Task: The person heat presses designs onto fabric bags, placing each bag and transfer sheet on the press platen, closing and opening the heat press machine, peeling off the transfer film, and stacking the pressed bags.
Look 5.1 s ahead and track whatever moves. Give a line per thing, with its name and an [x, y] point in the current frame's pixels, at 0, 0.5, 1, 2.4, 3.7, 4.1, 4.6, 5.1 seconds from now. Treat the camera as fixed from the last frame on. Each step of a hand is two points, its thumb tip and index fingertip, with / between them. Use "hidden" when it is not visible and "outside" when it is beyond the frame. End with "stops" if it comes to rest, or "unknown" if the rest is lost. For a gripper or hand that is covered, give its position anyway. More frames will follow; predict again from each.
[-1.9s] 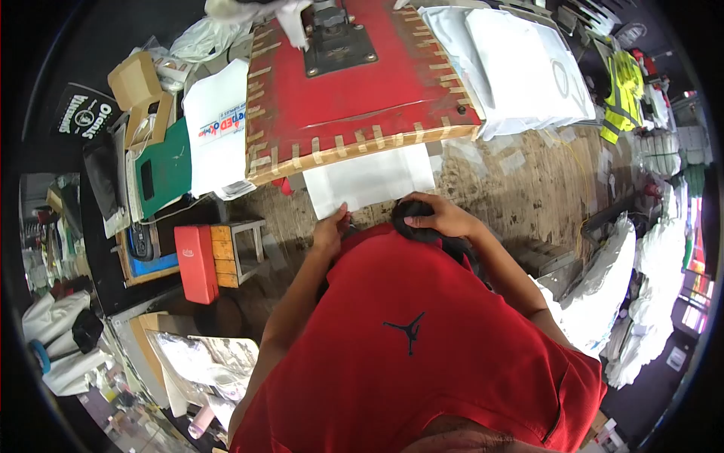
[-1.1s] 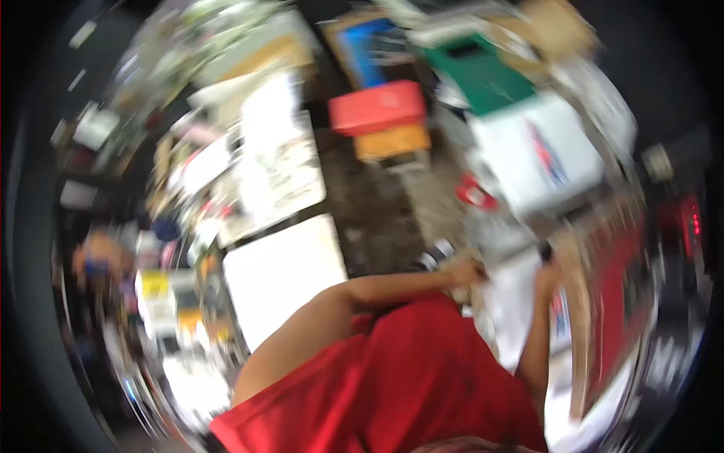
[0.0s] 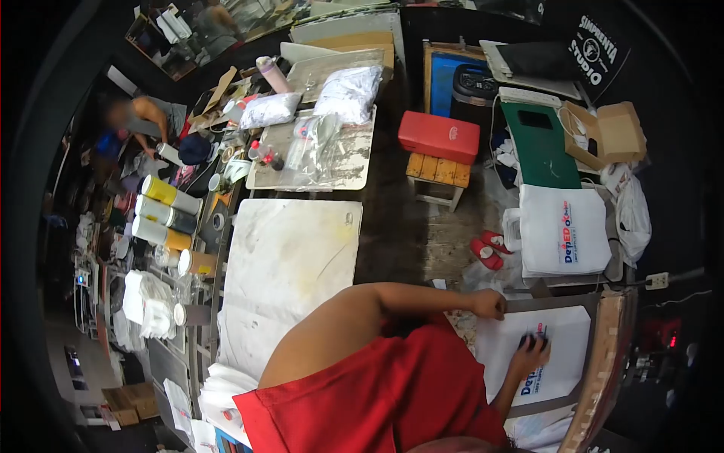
black cloth wad: [532, 343] [534, 321] [550, 327] [527, 357] [535, 327] [526, 375] [539, 328] [547, 334]
left hand: [500, 318]/[498, 311] [484, 315]/[481, 309] [481, 353]/[482, 345] [486, 339]/[483, 338] [516, 329]/[529, 315] [518, 333]/[527, 321] [523, 334]/[527, 324] [527, 334]/[531, 324]
right hand: [531, 336]/[542, 334] [530, 316]/[542, 310] [544, 323]/[555, 317] [522, 358]/[535, 351] [528, 325]/[537, 322] [521, 374]/[533, 370] [534, 331]/[545, 322] [533, 337]/[550, 329]

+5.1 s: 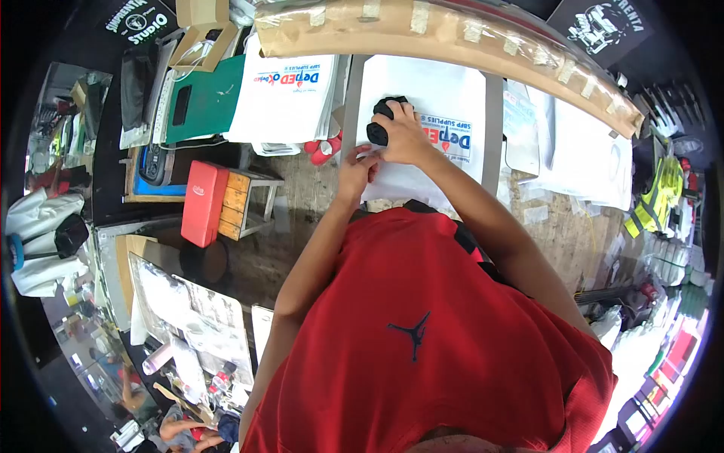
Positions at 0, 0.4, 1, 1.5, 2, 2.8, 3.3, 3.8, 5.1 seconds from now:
black cloth wad: [386, 120] [402, 114] [501, 126] [502, 248] [525, 180] [532, 149] stops
white fabric bag: [421, 125] [421, 129] [425, 138] [429, 138] [430, 139] [289, 90] [277, 81] [291, 90] [291, 90]
clear transfer film: [421, 130] [421, 130] [436, 126] [493, 208] hidden hidden hidden hidden hidden
left hand: [376, 155]/[369, 144] [370, 161]/[368, 155] [349, 184]/[349, 187] [376, 198]/[377, 193] [390, 210]/[385, 207] [221, 100]/[224, 98] [240, 130]/[244, 134] [237, 124]/[229, 147] [485, 216]/[482, 220]
right hand: [384, 143]/[375, 121] [395, 128]/[393, 110] [491, 126]/[502, 116] [507, 230]/[504, 238] [529, 171]/[527, 167] [483, 240]/[481, 243] [465, 243]/[465, 242] [500, 230]/[501, 231] [614, 199]/[617, 194]

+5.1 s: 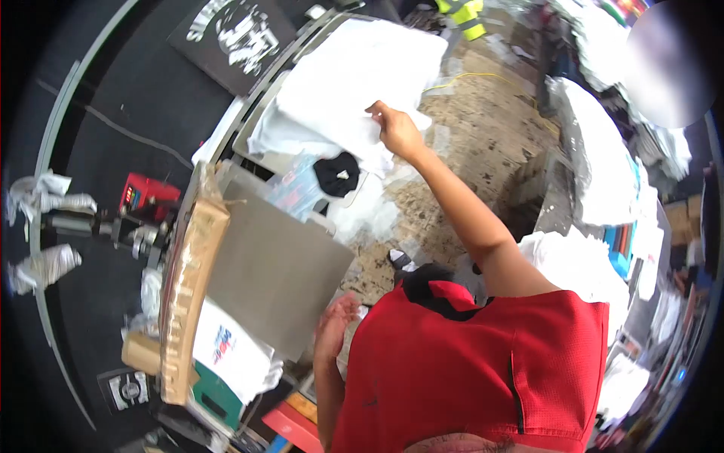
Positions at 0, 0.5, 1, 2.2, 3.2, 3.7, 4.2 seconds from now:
white fabric bag: [345, 96] [403, 253] [298, 265] [275, 294] [271, 295] [272, 293] [278, 284]
left hand: [341, 300]/[353, 292] [383, 236]/[384, 223] [285, 312]/[285, 301] [271, 367]/[278, 346] [298, 349]/[306, 351] [296, 354]/[302, 359] [296, 267]/[268, 261]
right hand: [379, 116]/[373, 111] [408, 301]/[419, 300] [416, 314]/[437, 303] [378, 296]/[381, 278] [312, 265]/[319, 255] [315, 264]/[322, 254] [283, 246]/[289, 229]

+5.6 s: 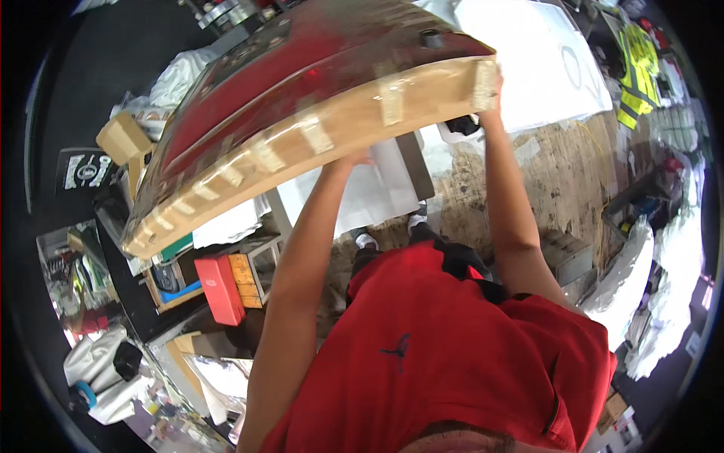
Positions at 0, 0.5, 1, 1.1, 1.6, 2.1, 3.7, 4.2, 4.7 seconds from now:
white fabric bag: [356, 190] [357, 197] [357, 207] stops
clear transfer film: hidden hidden hidden hidden [418, 78] [414, 78] hidden hidden [342, 295]
red heat press upper platen with handle: [317, 96] [317, 96] [325, 148] [316, 134] [337, 128] [344, 128] hidden hidden [357, 311]

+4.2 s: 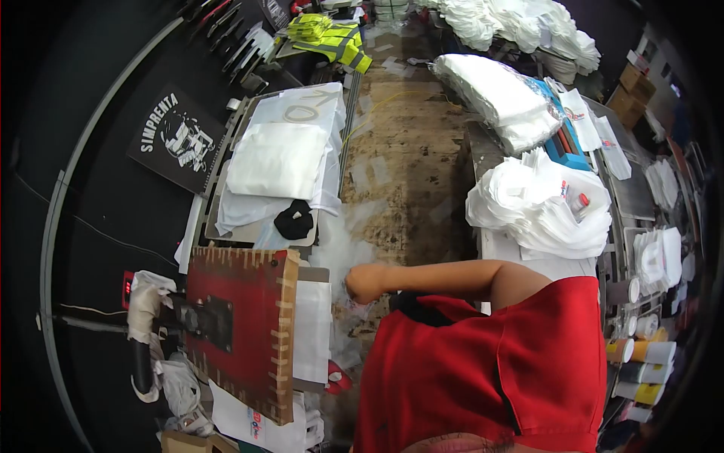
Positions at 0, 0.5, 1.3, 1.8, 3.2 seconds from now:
clear transfer film: hidden [337, 370] [289, 330] [291, 330] [262, 322]

